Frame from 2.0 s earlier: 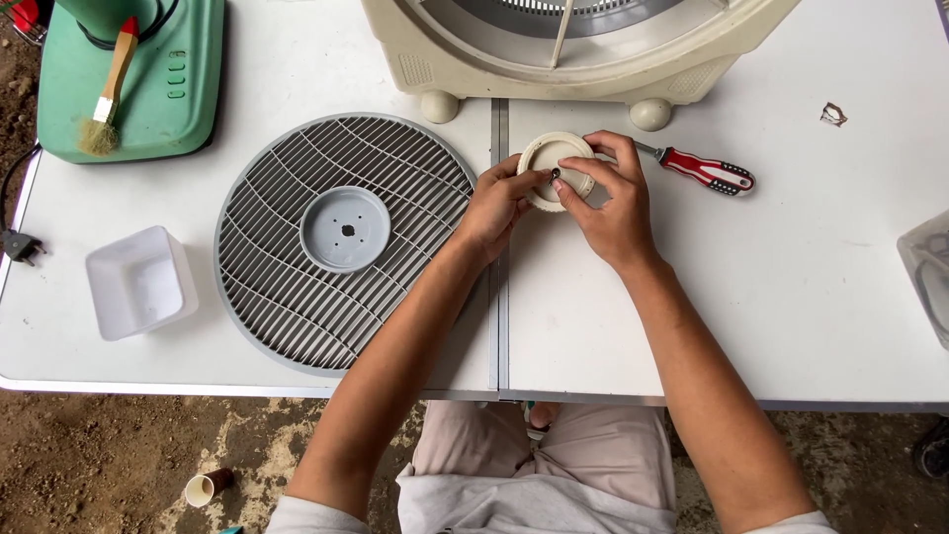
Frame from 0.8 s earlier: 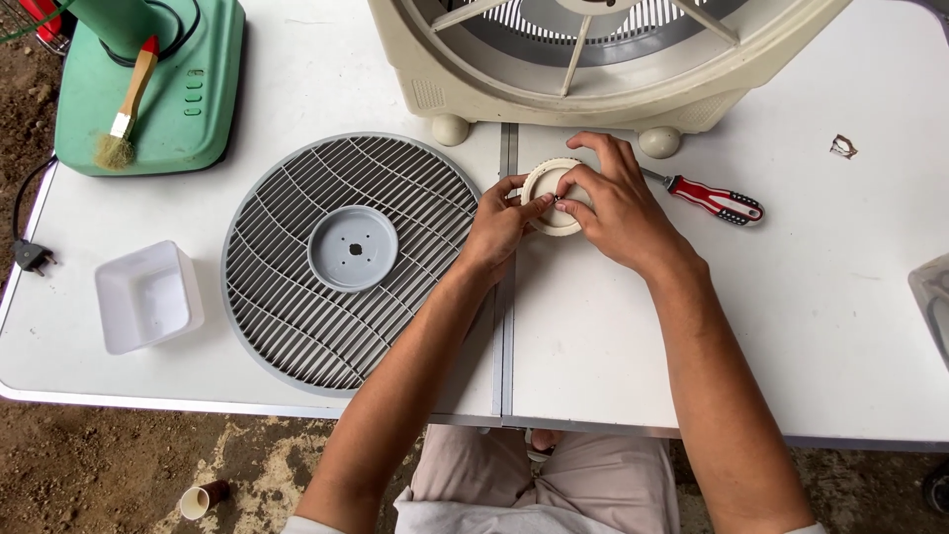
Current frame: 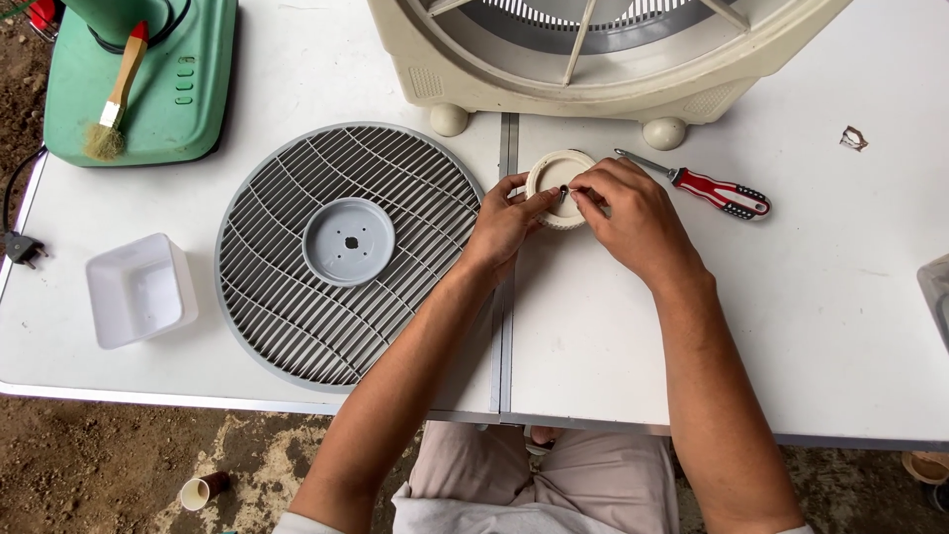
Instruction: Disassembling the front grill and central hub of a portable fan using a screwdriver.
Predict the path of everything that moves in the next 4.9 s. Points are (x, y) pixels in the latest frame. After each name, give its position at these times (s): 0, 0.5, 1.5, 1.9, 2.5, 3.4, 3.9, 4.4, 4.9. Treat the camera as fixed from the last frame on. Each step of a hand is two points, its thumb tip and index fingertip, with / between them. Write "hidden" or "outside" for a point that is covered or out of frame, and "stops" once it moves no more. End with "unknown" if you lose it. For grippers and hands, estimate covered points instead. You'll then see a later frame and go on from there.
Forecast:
cream plastic hub wheel: (562, 187) (557, 183) (564, 191) (557, 196) (540, 192) (545, 196) (577, 209) (569, 214) (569, 214)
small metal screw: (565, 190) hidden hidden (604, 200) hidden hidden hidden (434, 205) hidden
small white plastic tray: (141, 289) (141, 289) (141, 289) (141, 289) (141, 289) (141, 289) (141, 289) (141, 289) (335, 231)
clear plastic container with soldering iron: (937, 297) (937, 297) (937, 297) (937, 297) (937, 297) (875, 213) (853, 186) stops
left hand: (555, 190)/(539, 179) (554, 185)/(540, 176) (557, 189)/(544, 178) (537, 186)/(533, 182) (518, 185)/(518, 182) (524, 190)/(525, 182) (565, 213)/(549, 180) (196, 239)/(74, 240) (383, 259)/(282, 175)
right hand: (577, 195)/(574, 186) (575, 211)/(568, 195) (588, 209)/(586, 204) (613, 195)/(608, 182) (641, 212)/(637, 223) (842, 185)/(848, 182) (690, 189)/(689, 204) (434, 215)/(438, 221) (430, 196)/(413, 190)

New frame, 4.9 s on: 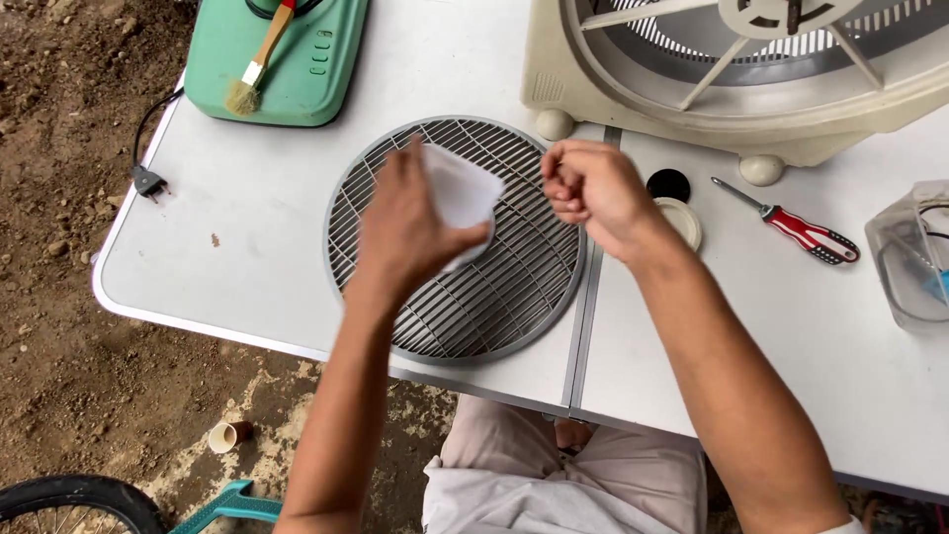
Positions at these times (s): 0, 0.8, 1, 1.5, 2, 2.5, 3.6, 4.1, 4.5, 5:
cream plastic hub wheel: (678, 225) (678, 225) (678, 225) (678, 225) (678, 225) (637, 196) (618, 195) (618, 195) (631, 196) (577, 203)
red-handled screwdriver: (798, 230) (798, 230) (798, 230) (798, 230) (798, 230) (749, 190) (707, 203) (725, 208) (717, 207) (673, 208)
small white plastic tray: (458, 197) (765, 274) (785, 261) (831, 288) (850, 280) (845, 310) stops
left hand: (491, 232)/(412, 137) (809, 279)/(757, 182) (795, 279)/(755, 193) (783, 342)/(777, 248) (729, 290)/(732, 205) (628, 235)/(622, 166) (567, 205)/(556, 159) (583, 209)/(554, 147) (647, 217)/(645, 151) (587, 246)/(567, 150)
right hand: (562, 178)/(546, 170) (810, 237)/(800, 210) (808, 269)/(818, 248) (868, 263)/(883, 240) (808, 297)/(868, 271) (741, 212)/(759, 180) (697, 197)/(702, 184) (714, 217)/(730, 204) (707, 211)/(722, 200) (656, 202)/(689, 198)

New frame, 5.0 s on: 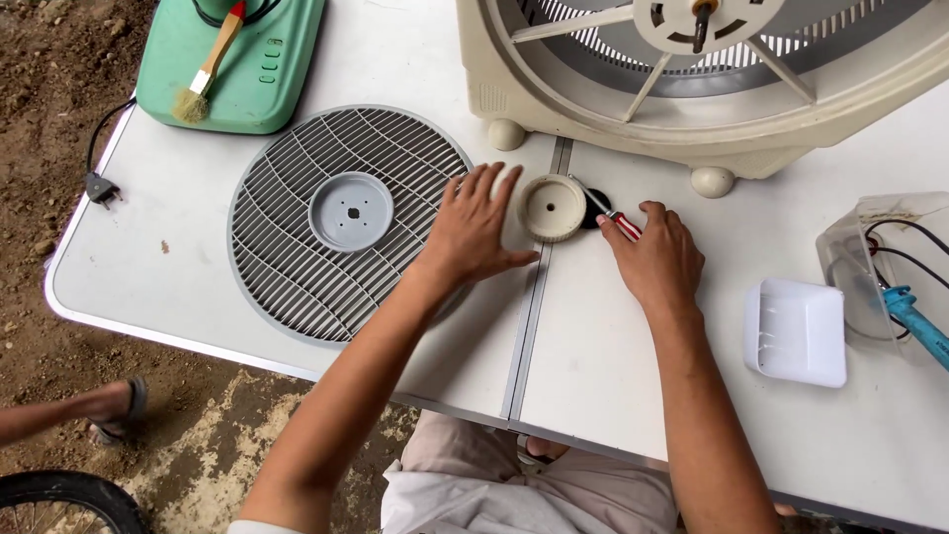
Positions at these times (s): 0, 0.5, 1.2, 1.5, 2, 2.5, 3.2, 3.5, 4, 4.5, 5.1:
cream plastic hub wheel: (552, 208) (552, 208) (552, 208) (552, 208) (552, 208) (536, 212) (476, 186) (438, 170) (447, 197) (596, 229) (925, 236)
black round cap: (595, 208) (595, 208) (595, 208) (595, 208) (595, 208) (595, 208) (513, 196) (482, 211) (468, 203) (594, 221) (880, 240)
red-handled screwdriver: (624, 224) (611, 218) (595, 230) (588, 228) (576, 226) (572, 205) (573, 217) (541, 211) (541, 211) (541, 211) (612, 209)
round grey fan grill: (351, 215) (342, 220) (331, 203) (266, 138) (255, 135) stops
left hand: (538, 261)/(518, 167) (351, 222)/(340, 213) (291, 189)/(192, 151) (221, 119)/(121, 90) (221, 117)/(135, 93) (544, 254)/(529, 166) (510, 203)/(505, 169) (444, 171)/(446, 146) (429, 189)/(430, 169) (595, 221)/(581, 178) (636, 248)/(640, 223)
right hand: (607, 218)/(644, 213) (606, 212)/(633, 231) (594, 222)/(628, 237) (593, 222)/(624, 245) (584, 228)/(616, 243) (584, 205)/(605, 219) (579, 218)/(604, 224) (543, 226)/(567, 190) (458, 228)/(468, 184) (600, 232)/(627, 188) (932, 258)/outside

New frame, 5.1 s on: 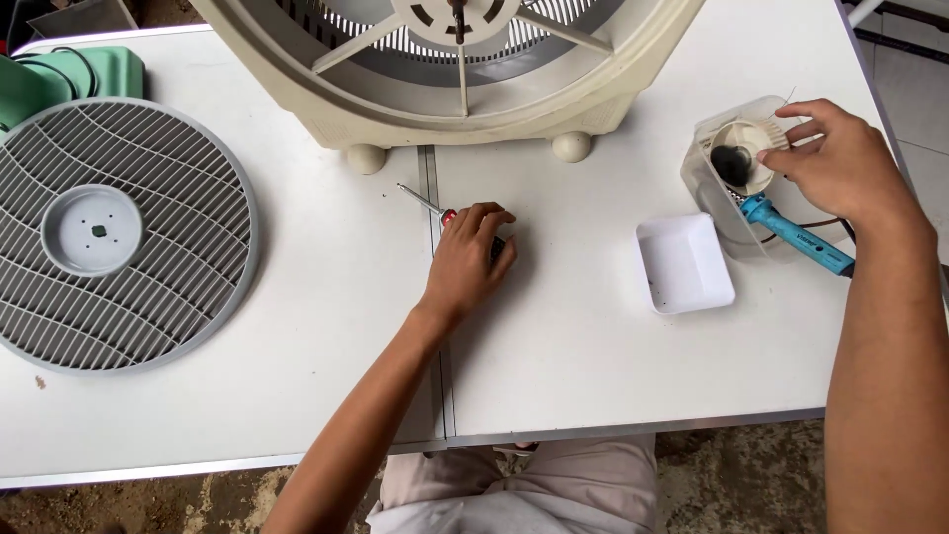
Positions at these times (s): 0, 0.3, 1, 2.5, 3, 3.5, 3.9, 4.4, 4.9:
cream plastic hub wheel: (749, 153) (702, 151) (717, 165) stops
red-handled screwdriver: (449, 220) (450, 251) (387, 240) (404, 234) (433, 242) stops
round grey fan grill: (95, 231) (95, 231) (95, 240) (73, 270) (164, 253) (184, 230) (188, 213) (194, 223) (194, 223)
wooden paintbrush with red tip: (46, 247) (46, 247) (46, 247) (46, 247) (46, 247) (74, 283) outside (756, 98) (770, 185)
left hand: (513, 240)/(508, 216) (475, 251)/(459, 223) (186, 251)/(122, 236) outside/(38, 299) (85, 314)/(86, 273) (110, 322)/(89, 310) (4, 440)/(41, 422) (550, 274)/(551, 254) (105, 277)/(31, 274)
right hand: (773, 167)/(787, 118) (693, 163)/(708, 118) (418, 248)/(408, 226) (405, 243)/(401, 219) (316, 261)/(339, 227) (315, 253)/(344, 203) (291, 245)/(332, 203) (744, 172)/(736, 152) (706, 206)/(692, 171)

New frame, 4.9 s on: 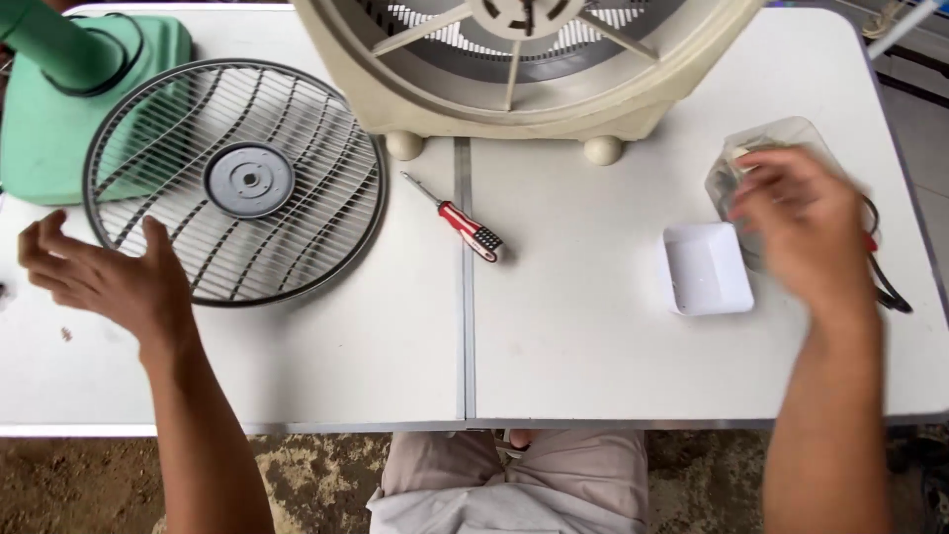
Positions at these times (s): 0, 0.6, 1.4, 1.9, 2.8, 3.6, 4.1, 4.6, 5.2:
red-handled screwdriver: (461, 224) (415, 223) (442, 237) (556, 215) (671, 264) (784, 229) (861, 178) (930, 138) (904, 151)
small white plastic tray: (706, 268) (706, 268) (706, 268) (706, 268) (706, 268) (683, 243) (692, 219) (744, 180) (776, 148)
round grey fan grill: (246, 181) (182, 186) (201, 173) stops
left hand: (150, 227)/(87, 214) (36, 265)/(43, 254) (171, 228)/(142, 225) (472, 159)/(444, 133) (580, 43)/outside (684, 309)/(647, 202) (691, 267)/(649, 188) (743, 226)/(694, 156) (687, 151)/(653, 109)
right hand: (739, 208)/(729, 173) (392, 236)/(400, 208) (456, 257)/(452, 229) (552, 243)/(569, 222) (664, 286)/(685, 282) (755, 238)/(788, 237) (835, 218)/(871, 198) (899, 177)/(934, 163) (858, 166)/(867, 172)

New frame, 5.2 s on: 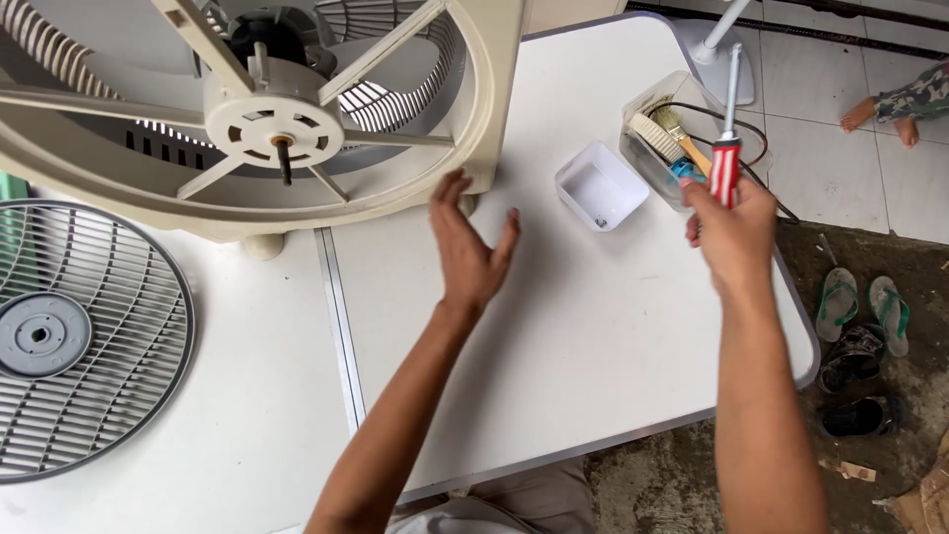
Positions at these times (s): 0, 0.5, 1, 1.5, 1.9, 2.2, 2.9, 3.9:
red-handled screwdriver: (725, 166) (565, 241) (640, 148) (722, 149) (687, 184) stops
cream box fan body: (267, 107) (267, 107) (267, 107) (267, 107) (267, 107) (281, 106) (275, 112) (226, 286)
left hand: (516, 211)/(470, 177) (372, 198)/(331, 161) (368, 220)/(327, 179) (376, 243)/(334, 202) (195, 218)/(101, 216) (87, 149)/(38, 127) (110, 105)/(87, 92) outside
right hand: (689, 186)/(700, 190) (561, 256)/(575, 241) (644, 160)/(658, 145) (733, 162)/(736, 148) (570, 119)/(607, 20) (493, 61)/(492, 20) (451, 151)/(475, 106) (495, 265)/(530, 224)

